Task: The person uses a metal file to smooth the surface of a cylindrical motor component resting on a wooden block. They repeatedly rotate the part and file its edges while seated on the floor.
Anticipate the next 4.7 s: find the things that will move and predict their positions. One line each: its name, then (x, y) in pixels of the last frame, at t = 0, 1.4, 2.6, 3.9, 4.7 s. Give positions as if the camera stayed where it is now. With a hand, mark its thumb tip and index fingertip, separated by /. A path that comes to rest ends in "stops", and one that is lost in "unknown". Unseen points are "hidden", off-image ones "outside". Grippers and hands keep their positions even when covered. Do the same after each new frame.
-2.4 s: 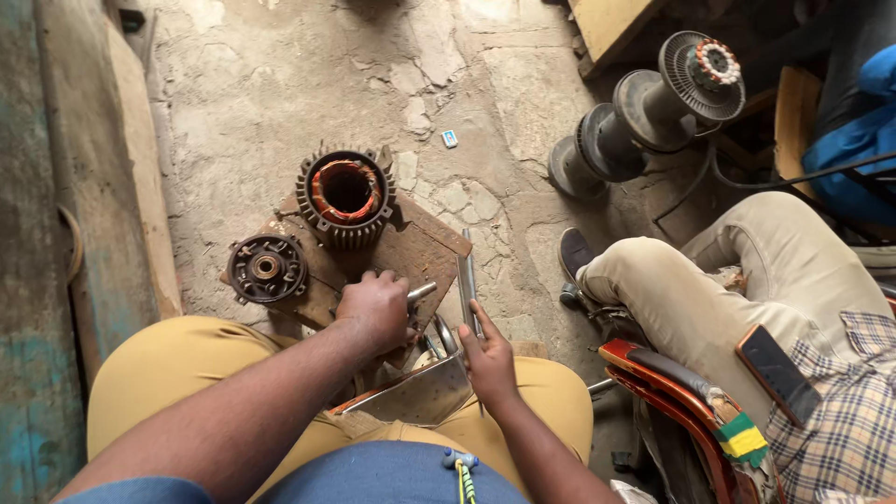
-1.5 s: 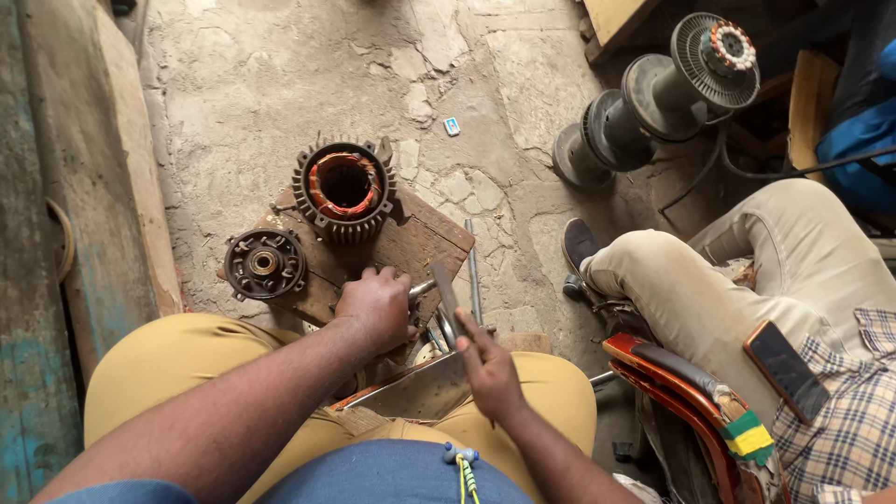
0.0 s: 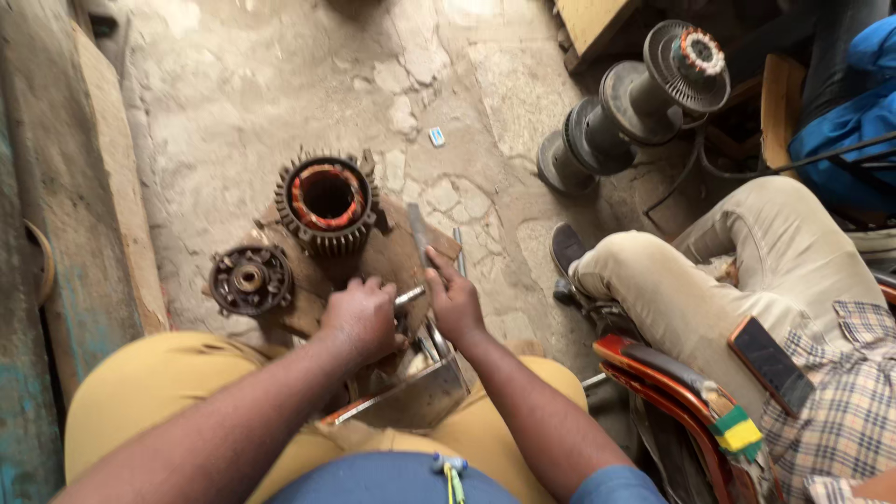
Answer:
flat metal file: (424, 255) (465, 337) (466, 332) (439, 328) (432, 292)
left hand: (398, 345)/(385, 302) (402, 340)/(400, 284) (394, 341)/(385, 282) (397, 352)/(388, 292) (400, 348)/(390, 288)
right hand: (431, 280)/(429, 258) (463, 359)/(466, 331) (457, 362)/(472, 322) (447, 360)/(448, 326) (437, 327)/(436, 296)

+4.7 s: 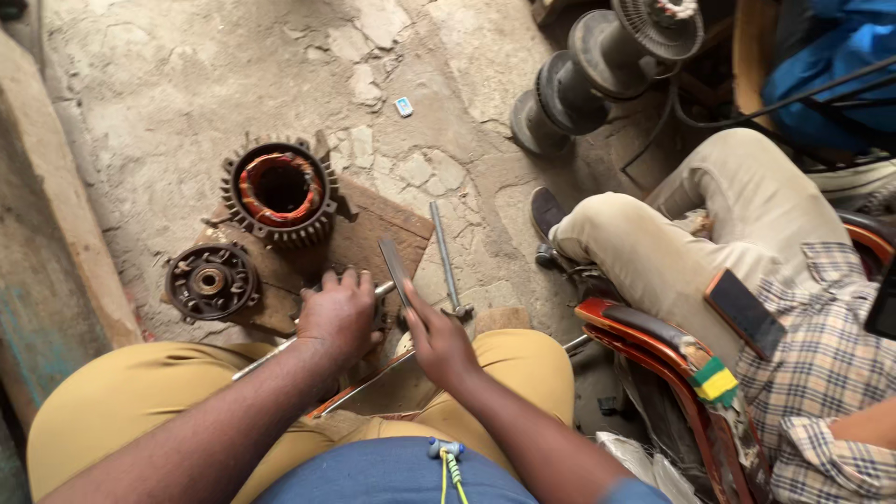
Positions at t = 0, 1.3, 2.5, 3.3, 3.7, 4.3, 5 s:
flat metal file: (402, 284) (413, 313) (407, 296) (394, 238) (397, 275) (399, 244) (397, 232)
right hand: (409, 320)/(407, 288) (424, 338)/(420, 308) (420, 327)/(415, 297) (406, 265)/(402, 242) (408, 303)/(403, 276) (405, 272)/(403, 247) (403, 251)/(402, 226)

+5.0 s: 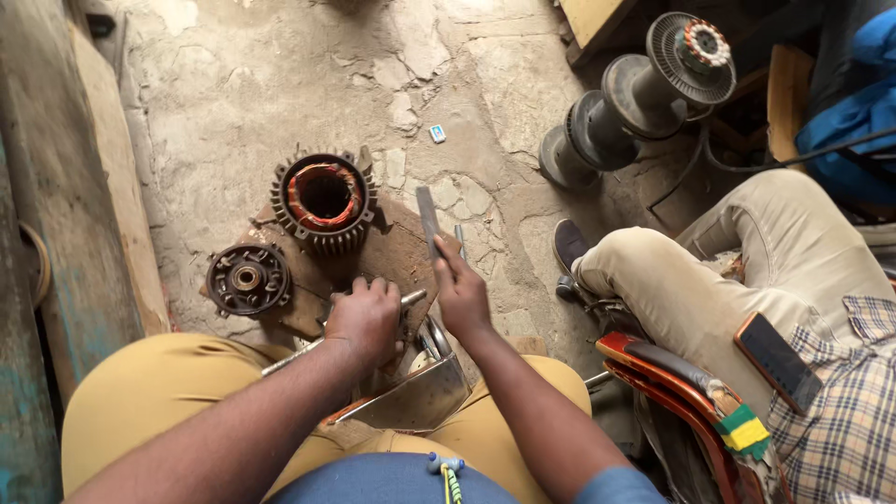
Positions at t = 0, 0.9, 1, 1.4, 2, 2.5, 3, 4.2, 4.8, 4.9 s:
flat metal file: (433, 238) (422, 262) (420, 262) (422, 256) (442, 291) (427, 277) (425, 268) (425, 287) (424, 264) (421, 260)
right hand: (437, 257)/(437, 232) (433, 291)/(427, 266) (430, 298)/(425, 272) (429, 287)/(426, 262) (449, 310)/(450, 285) (436, 303)/(436, 273) (436, 303)/(434, 274) (433, 318)/(433, 287) (429, 290)/(430, 261) (427, 288)/(428, 259)

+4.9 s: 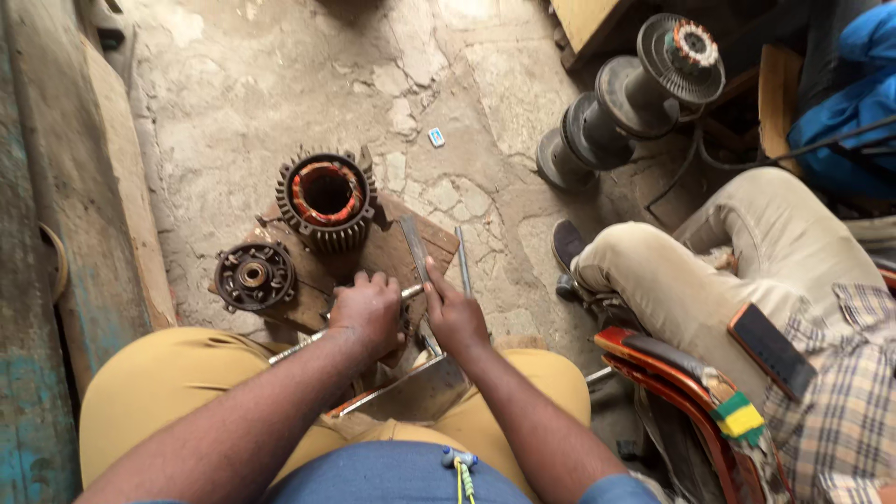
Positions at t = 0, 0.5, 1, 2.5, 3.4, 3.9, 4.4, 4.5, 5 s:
flat metal file: (419, 262) (440, 266) (434, 295) (424, 250) (424, 252) (419, 246) (422, 248) (426, 260) (425, 262)
right hand: (425, 289)/(425, 261) (438, 276)/(444, 252) (443, 321)/(446, 291) (429, 288)/(433, 258) (429, 286)/(432, 256) (425, 281)/(428, 252) (427, 281)/(430, 253) (427, 290)/(431, 260) (427, 292)/(432, 261)

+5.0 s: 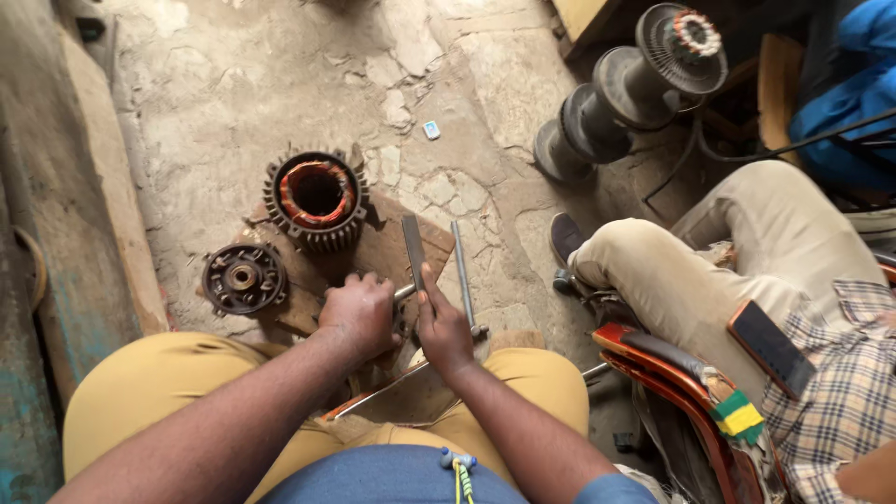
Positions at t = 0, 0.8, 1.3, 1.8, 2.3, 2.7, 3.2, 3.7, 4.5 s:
flat metal file: (416, 263) (455, 311) (449, 316) (444, 317) (428, 308) (419, 271) (412, 312) (428, 305) (418, 269)
left hand: (395, 344)/(380, 294) (396, 336)/(385, 296) (382, 331)/(396, 289) (406, 347)/(386, 262) (391, 354)/(381, 291) (391, 352)/(382, 292) (392, 352)/(384, 288) (393, 354)/(384, 297) (389, 352)/(382, 296)
right hand: (419, 293)/(424, 261) (459, 338)/(461, 311) (444, 343)/(455, 312) (446, 340)/(452, 311) (435, 347)/(438, 313) (423, 309)/(429, 277) (417, 311)/(418, 282) (440, 338)/(443, 306) (424, 302)/(427, 271)

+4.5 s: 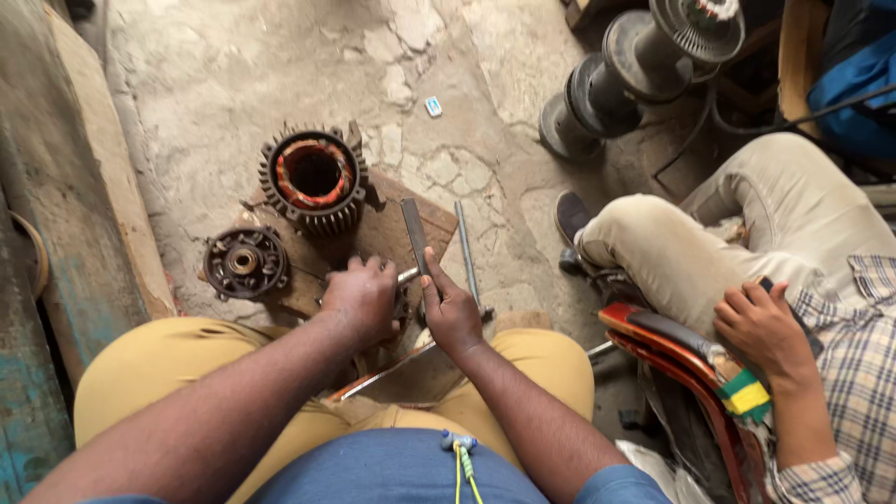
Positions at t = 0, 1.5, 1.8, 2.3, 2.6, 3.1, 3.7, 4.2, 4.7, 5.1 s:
flat metal file: (419, 249) (421, 269) (416, 235) (416, 241) (418, 246) (489, 310) (481, 308) (450, 301) (424, 249) (429, 271)
left hand: (391, 332)/(383, 277) (392, 332)/(384, 274) (392, 336)/(380, 277) (390, 334)/(381, 277) (390, 330)/(383, 277) (392, 333)/(384, 278) (386, 315)/(402, 268) (401, 329)/(389, 256) (397, 328)/(387, 265) (394, 321)/(388, 267)
right hand: (425, 282)/(428, 251) (426, 305)/(429, 270) (419, 270)/(424, 238) (420, 277)/(426, 246) (423, 283)/(428, 253) (489, 329)/(492, 304) (474, 330)/(483, 303) (460, 333)/(459, 301) (427, 280)/(426, 250) (436, 309)/(437, 279)

